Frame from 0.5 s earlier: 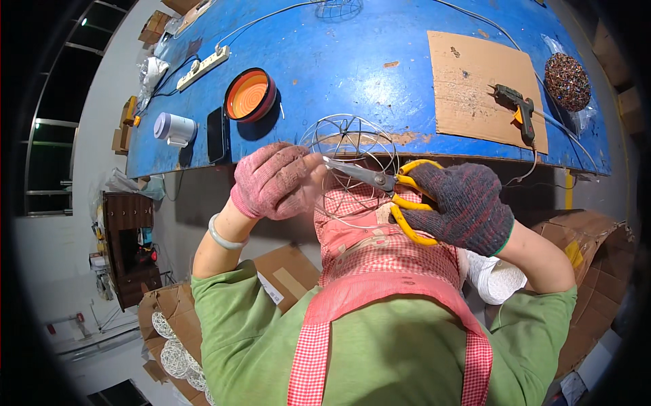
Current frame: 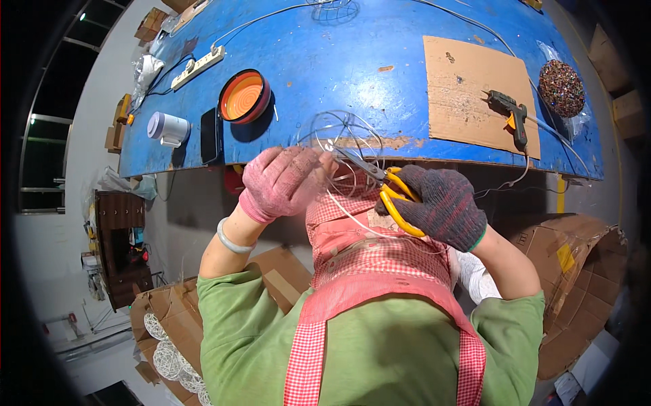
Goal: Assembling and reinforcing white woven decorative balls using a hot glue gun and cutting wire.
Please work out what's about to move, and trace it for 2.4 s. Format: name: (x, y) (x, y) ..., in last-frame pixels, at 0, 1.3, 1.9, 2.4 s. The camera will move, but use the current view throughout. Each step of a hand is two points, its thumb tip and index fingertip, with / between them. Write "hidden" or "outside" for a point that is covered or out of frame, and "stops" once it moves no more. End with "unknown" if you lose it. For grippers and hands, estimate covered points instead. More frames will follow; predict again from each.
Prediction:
yellow-handled scissors: (382, 177) (393, 89) (402, 91) (402, 91)
wire ball frame: (344, 154) (334, 125) (324, 150) (314, 138)
white cord: (349, 215) (351, 167) (353, 148) (341, 153)
left hand: (323, 162)/(323, 163) (319, 123)/(310, 126) (305, 123)/(300, 131) (267, 112)/(268, 113)
right hand: (389, 202)/(396, 179) (403, 102)/(405, 85) (403, 174)/(393, 184) (411, 180)/(408, 175)

